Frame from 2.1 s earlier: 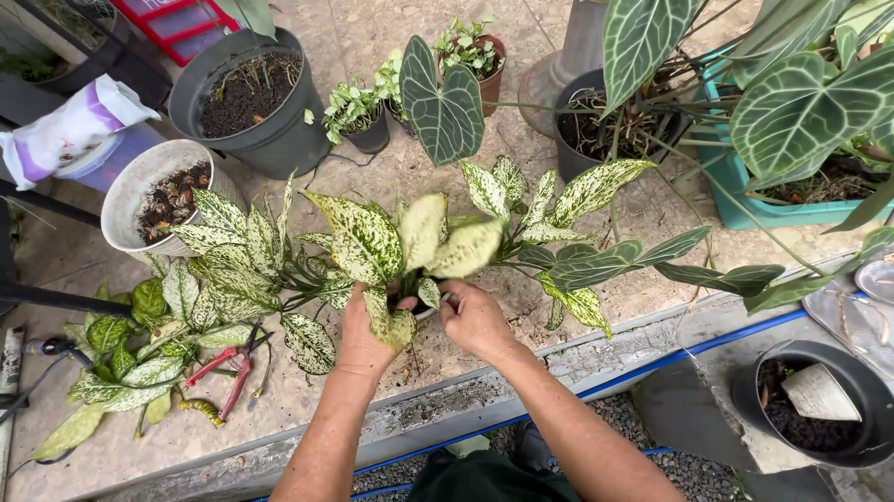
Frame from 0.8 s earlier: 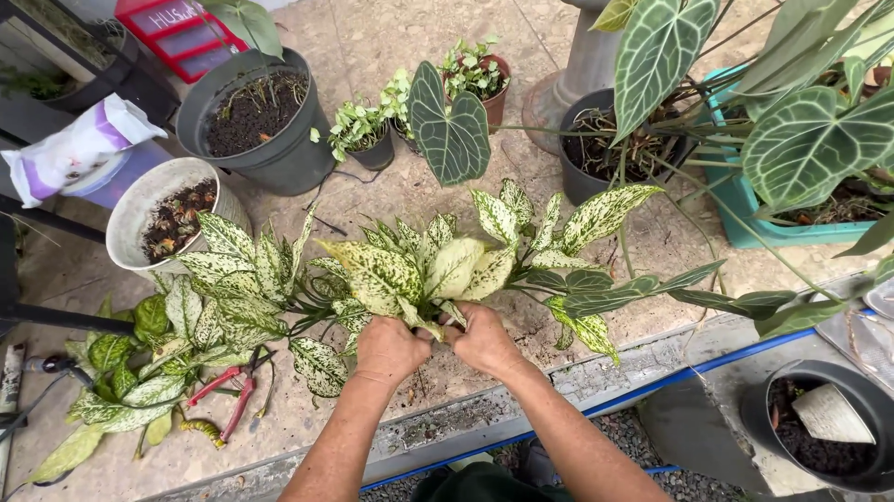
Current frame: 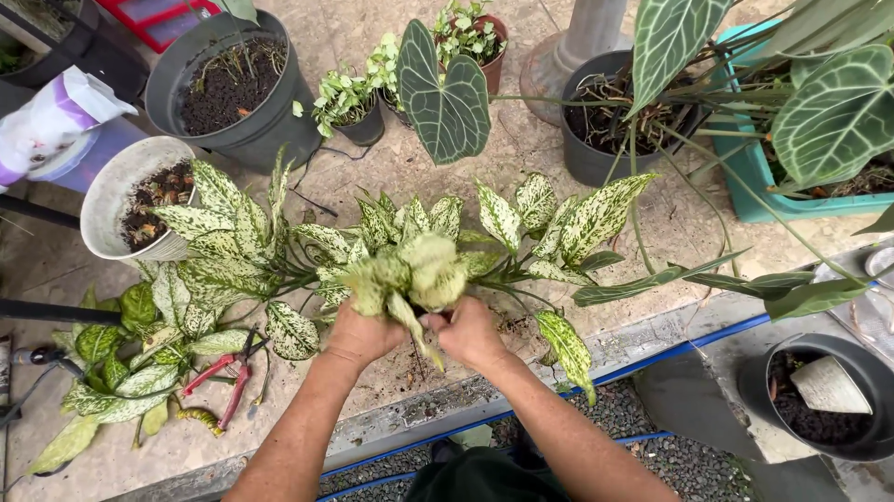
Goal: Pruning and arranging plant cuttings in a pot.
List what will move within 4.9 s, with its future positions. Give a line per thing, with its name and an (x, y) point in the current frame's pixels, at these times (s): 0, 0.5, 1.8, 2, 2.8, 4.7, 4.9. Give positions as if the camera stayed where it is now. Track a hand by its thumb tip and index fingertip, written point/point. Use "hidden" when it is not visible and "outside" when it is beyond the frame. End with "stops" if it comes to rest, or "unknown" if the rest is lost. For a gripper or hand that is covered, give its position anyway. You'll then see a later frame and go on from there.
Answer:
small white pot with speckled plant: (419, 300) (426, 308) (411, 290) (407, 287) (462, 268) (394, 291) (394, 291)
yellow-green bare stem: (200, 414) (200, 414) (200, 414) (200, 414) (200, 414) (200, 414) (169, 403)
speckled leafy cutting: (408, 279) (439, 315) (412, 252) (418, 244) (475, 222) hidden hidden
left hand: (417, 320)/(399, 302) (410, 322)/(401, 309) (391, 340)/(393, 320) (387, 332)/(396, 321) (430, 401)/(439, 353) (231, 420)/(223, 415) (182, 400)/(153, 414)
right hand: (423, 316)/(430, 307) (431, 328)/(429, 317) (437, 304)/(435, 301) (454, 294)/(447, 282) (527, 268)/(512, 261) unknown

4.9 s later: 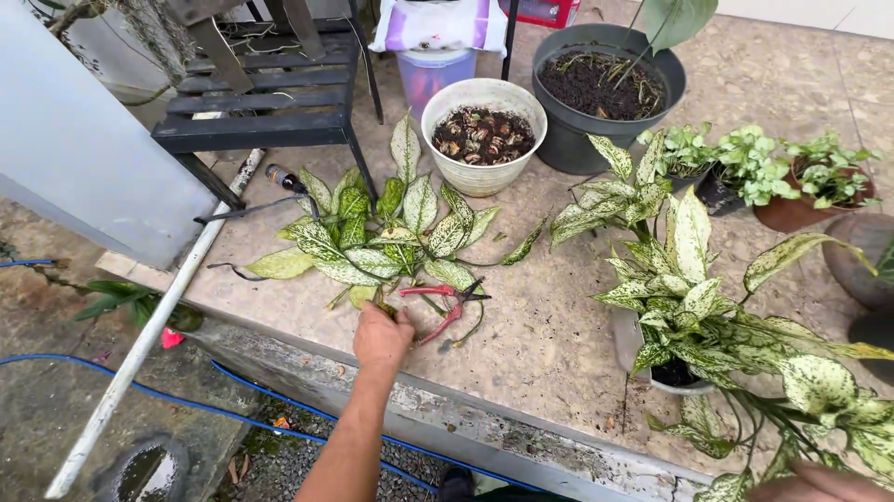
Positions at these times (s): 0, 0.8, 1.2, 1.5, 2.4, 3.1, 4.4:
red-handled pruning shears: (447, 303) (447, 303) (451, 310) (447, 305) (519, 410) (518, 409) (526, 414)
yellow-green bare stem: (387, 308) (580, 405) (592, 422) (612, 423) (562, 384) (552, 383) (559, 374)
left hand: (405, 315)/(376, 310) (509, 366)/(493, 327) (447, 354)/(448, 289) (446, 336)/(440, 297) (510, 442)/(504, 435) (518, 434)/(510, 436) (519, 450)/(515, 444)
right hand: (807, 476)/(793, 434) (581, 416)/(575, 404) (598, 428)/(598, 423) (616, 430)/(618, 417) (557, 386)/(566, 377) (550, 386)/(555, 378) (558, 379)/(564, 369)

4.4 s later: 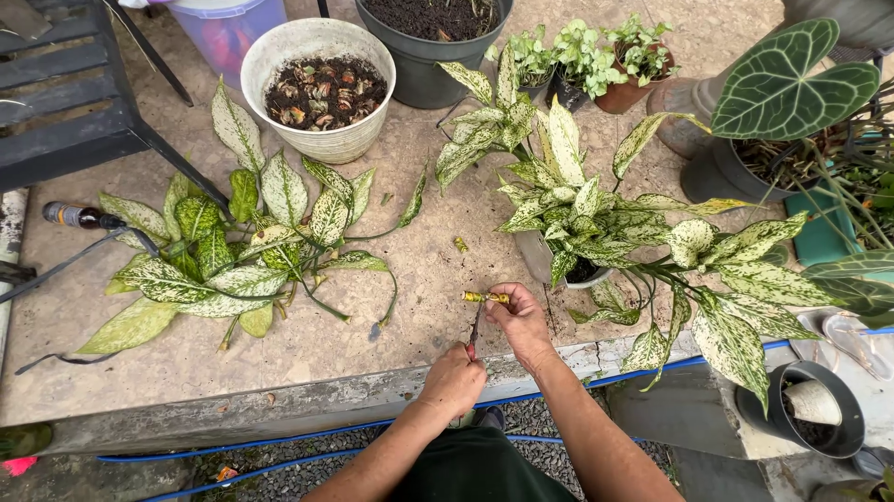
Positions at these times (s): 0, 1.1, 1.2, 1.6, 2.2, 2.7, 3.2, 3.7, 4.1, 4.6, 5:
small white pot with speckled plant: (570, 258) (570, 258) (570, 258) (570, 258) (585, 272) (571, 269) (570, 256) (575, 259) (583, 260) (584, 256) (592, 259)
red-handled pruning shears: (471, 344) (443, 308) (436, 294) (423, 302) stops
yellow-green bare stem: (486, 297) (511, 316) (524, 316) (545, 322) (563, 292) (578, 267) (577, 262) (578, 267) hidden hidden hidden
left hand: (476, 378)/(471, 374) (454, 325)/(434, 317) (449, 317)/(422, 291) (531, 337)/(541, 317) (578, 292)/(581, 264) (578, 273)/(574, 259) (566, 274)/(563, 261) (570, 278)/(565, 268) (593, 268)/(590, 250) (600, 270)/(597, 254) (612, 273)/(611, 259)
right hand: (487, 303)/(489, 291) (501, 319)/(504, 313) (512, 320)/(515, 316) (543, 326)/(549, 316) (600, 298)/(606, 286) (570, 300)/(581, 299) (588, 281)/(586, 270) (566, 271)/(582, 278) (572, 277)/(583, 266) (571, 285)/(573, 291) (560, 301)/(568, 301)

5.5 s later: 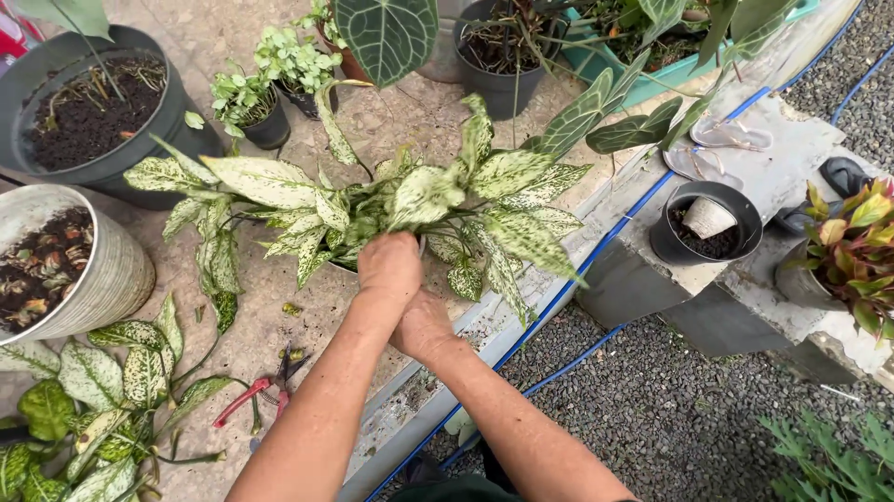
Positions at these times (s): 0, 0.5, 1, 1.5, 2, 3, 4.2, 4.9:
small white pot with speckled plant: (384, 251) (388, 253) (387, 248) (375, 258) (353, 277) (350, 262) (363, 269) (386, 253)
red-handled pruning shears: (271, 388) (271, 388) (271, 388) (271, 388) (271, 388) (271, 388) (232, 392) (186, 433)
left hand: (409, 254)/(406, 250) (411, 273)/(405, 268) (401, 275)/(404, 264) (325, 366)/(334, 339) (362, 323)/(362, 308) (333, 263)/(337, 270) (275, 366)/(256, 348) (284, 383)/(273, 368)
right hand: (383, 320)/(391, 307) (400, 308)/(400, 308) (397, 298)/(398, 295) (403, 285)/(406, 249) (390, 291)/(383, 278) (394, 275)/(412, 271) (383, 299)/(391, 265) (387, 279)/(420, 239)

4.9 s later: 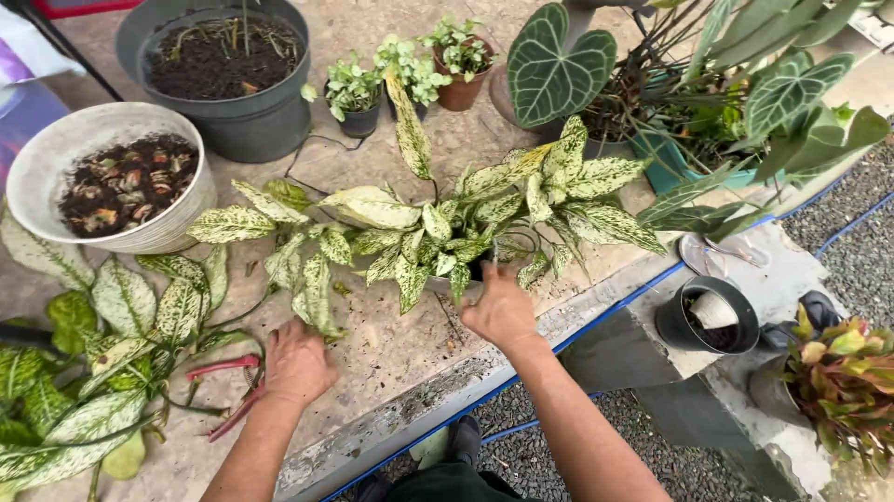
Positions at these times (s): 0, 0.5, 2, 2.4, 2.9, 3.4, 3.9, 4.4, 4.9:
small white pot with speckled plant: (468, 265) (471, 255) (466, 257) (459, 248) (453, 248) (448, 248) (444, 244) (443, 244) (450, 240)
red-handled pruning shears: (249, 376) (271, 361) stops
short cut stem piece: hidden hidden hidden (471, 245) (419, 304) (407, 295) hidden hidden hidden
left hand: (325, 358)/(317, 342) (335, 358)/(328, 351) (474, 248)/(473, 236) (463, 258)/(460, 243) (415, 313)/(408, 300) (406, 307)/(397, 294) (426, 312)/(420, 304) (433, 301)/(425, 292) (430, 299)/(420, 292)
right hand: (460, 288)/(494, 262) (436, 286)/(478, 270) (464, 295)/(469, 275) (486, 287)/(477, 269) (448, 292)/(479, 282) (444, 294)/(479, 281) (475, 285)/(489, 274) (449, 286)/(470, 279) (445, 287)/(477, 276)

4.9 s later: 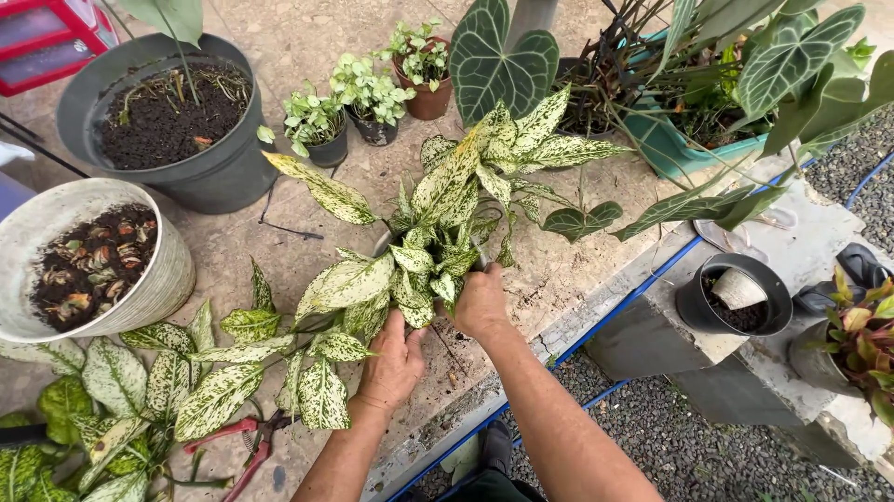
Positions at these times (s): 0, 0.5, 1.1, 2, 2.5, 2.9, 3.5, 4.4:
small white pot with speckled plant: (434, 259) (437, 273) (449, 278) (446, 277) (443, 281) (447, 283) (433, 298) (430, 304)
left hand: (419, 331)/(408, 324) (453, 284)/(463, 273) (461, 285)/(471, 281) (468, 284)/(470, 275) (455, 367)/(468, 350) (420, 323)/(451, 266) (429, 361)/(433, 329) (408, 353)/(403, 313)
right hand: (437, 311)/(470, 293) (439, 323)/(451, 314) (457, 325)/(457, 320) (458, 326)/(459, 321) (473, 306)/(466, 289) (492, 275)/(475, 254) (463, 316)/(451, 303) (460, 323)/(425, 307)

